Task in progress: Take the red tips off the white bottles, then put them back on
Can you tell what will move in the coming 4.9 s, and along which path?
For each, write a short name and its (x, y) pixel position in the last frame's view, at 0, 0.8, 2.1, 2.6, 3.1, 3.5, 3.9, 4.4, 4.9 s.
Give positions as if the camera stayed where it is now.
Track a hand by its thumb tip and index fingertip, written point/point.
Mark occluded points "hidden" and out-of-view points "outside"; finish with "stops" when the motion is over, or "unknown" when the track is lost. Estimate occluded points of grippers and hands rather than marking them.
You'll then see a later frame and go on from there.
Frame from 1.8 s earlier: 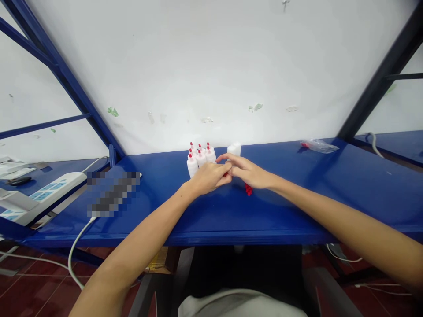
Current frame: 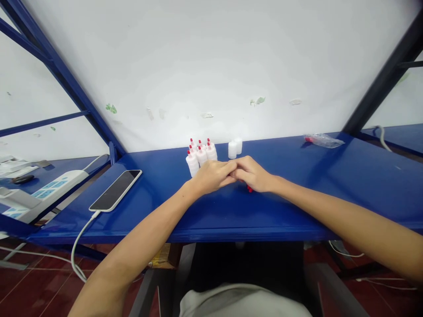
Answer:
small bunch of red tips: hidden hidden (220, 159) hidden hidden hidden hidden hidden (227, 169)
left hand: (237, 175)/(230, 176) (227, 159)/(211, 166) (243, 179)/(227, 176) (235, 168)/(221, 170) (228, 153)/(212, 162) (229, 150)/(215, 159) (232, 149)/(218, 158) (240, 161)/(224, 166) (244, 176)/(223, 172)
right hand: (232, 173)/(239, 178) (236, 156)/(237, 163) (228, 174)/(231, 175) (230, 164)/(225, 162) (235, 154)/(229, 155) (229, 156)/(224, 151) (228, 159)/(225, 155) (228, 164)/(227, 166) (229, 174)/(228, 173)

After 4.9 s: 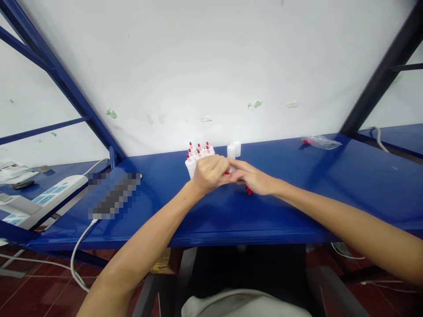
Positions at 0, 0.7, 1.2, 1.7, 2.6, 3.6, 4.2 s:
white plastic bottle: hidden hidden hidden (222, 169) (211, 169) (201, 169) (201, 169)
white plastic bottle: (231, 151) (231, 151) (231, 151) (231, 151) (231, 157) (237, 161) (240, 161)
small bunch of red tips: (227, 173) (221, 157) (222, 155) (222, 153) (207, 152) (198, 155) (198, 155)
left hand: (244, 179)/(223, 175) (244, 180)/(227, 179) (230, 161)/(232, 158) (223, 152)/(221, 152) (210, 153)/(206, 156) (244, 187)/(257, 183) (247, 187)/(253, 189)
right hand: (229, 177)/(228, 176) (229, 179)/(227, 181) (233, 158)/(229, 161) (245, 150)/(244, 150) (238, 159)/(230, 151) (232, 164)/(234, 159) (232, 161)/(233, 163)

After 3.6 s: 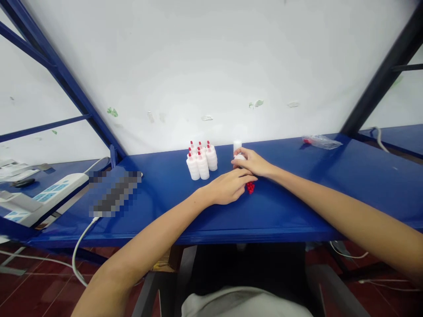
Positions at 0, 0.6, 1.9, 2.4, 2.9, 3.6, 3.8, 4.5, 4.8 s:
white plastic bottle: (239, 159) (241, 159) (242, 163) (241, 164) (240, 164) (222, 169) (224, 174) (227, 174) (228, 173)
small bunch of red tips: hidden hidden (230, 164) (231, 165) (230, 165) (218, 166) (220, 170) hidden hidden
left hand: (244, 186)/(258, 182) (248, 186)/(253, 188) (235, 165)/(238, 162) (232, 167)/(237, 164) (234, 167)/(239, 165) (215, 168)/(221, 172) (218, 172)/(224, 177) (232, 163)/(237, 163) (232, 163)/(238, 160)
right hand: (232, 163)/(234, 158) (233, 161)/(234, 162) (240, 166)/(237, 167) (234, 166)/(237, 167) (232, 164)/(237, 171) (233, 171)/(241, 171) (227, 178)/(227, 170) (237, 163)/(229, 161) (235, 159)/(230, 160)

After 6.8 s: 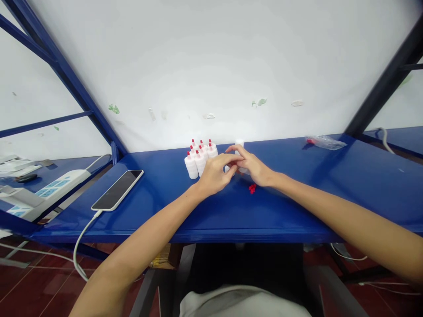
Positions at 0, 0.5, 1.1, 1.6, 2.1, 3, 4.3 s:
left hand: (236, 166)/(244, 160) (236, 168)/(247, 160) (225, 155)/(232, 151) (231, 158)/(239, 152) (239, 165)/(248, 162) (239, 164)/(244, 163) (234, 159)/(242, 156)
right hand: (237, 163)/(226, 154) (239, 165)/(230, 159) (244, 157)/(238, 156) (243, 162)/(238, 161) (240, 160)/(233, 156) (237, 161)/(232, 158) (240, 156)/(237, 166)

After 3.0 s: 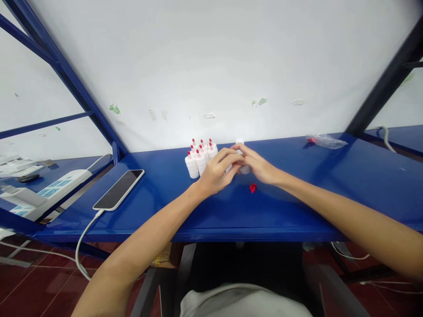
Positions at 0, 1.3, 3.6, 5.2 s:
right hand: (237, 160)/(232, 157) (240, 155)/(238, 166) (228, 151)/(223, 151) (222, 153)/(233, 158)

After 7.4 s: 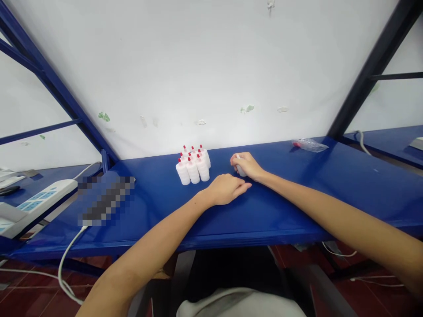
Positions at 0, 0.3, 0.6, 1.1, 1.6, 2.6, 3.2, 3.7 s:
white plastic bottle: (241, 167) (236, 162) (238, 171) hidden hidden (237, 180) (235, 174) (234, 169)
bunch of red tips: (235, 178) (229, 171) hidden hidden hidden hidden hidden (225, 166)
left hand: (250, 185)/(237, 194) (231, 156)/(224, 175) (233, 160)/(228, 178) (237, 177)/(238, 182) (237, 180)/(233, 184) (240, 174)/(229, 181) (239, 179)/(234, 181) (233, 164)/(222, 176)
right hand: (232, 163)/(232, 165) (231, 164)/(229, 168) (232, 161)/(236, 176) (231, 173)/(240, 183) (232, 177)/(242, 183) (232, 169)/(228, 169) (234, 177)/(226, 171) (238, 159)/(231, 158)

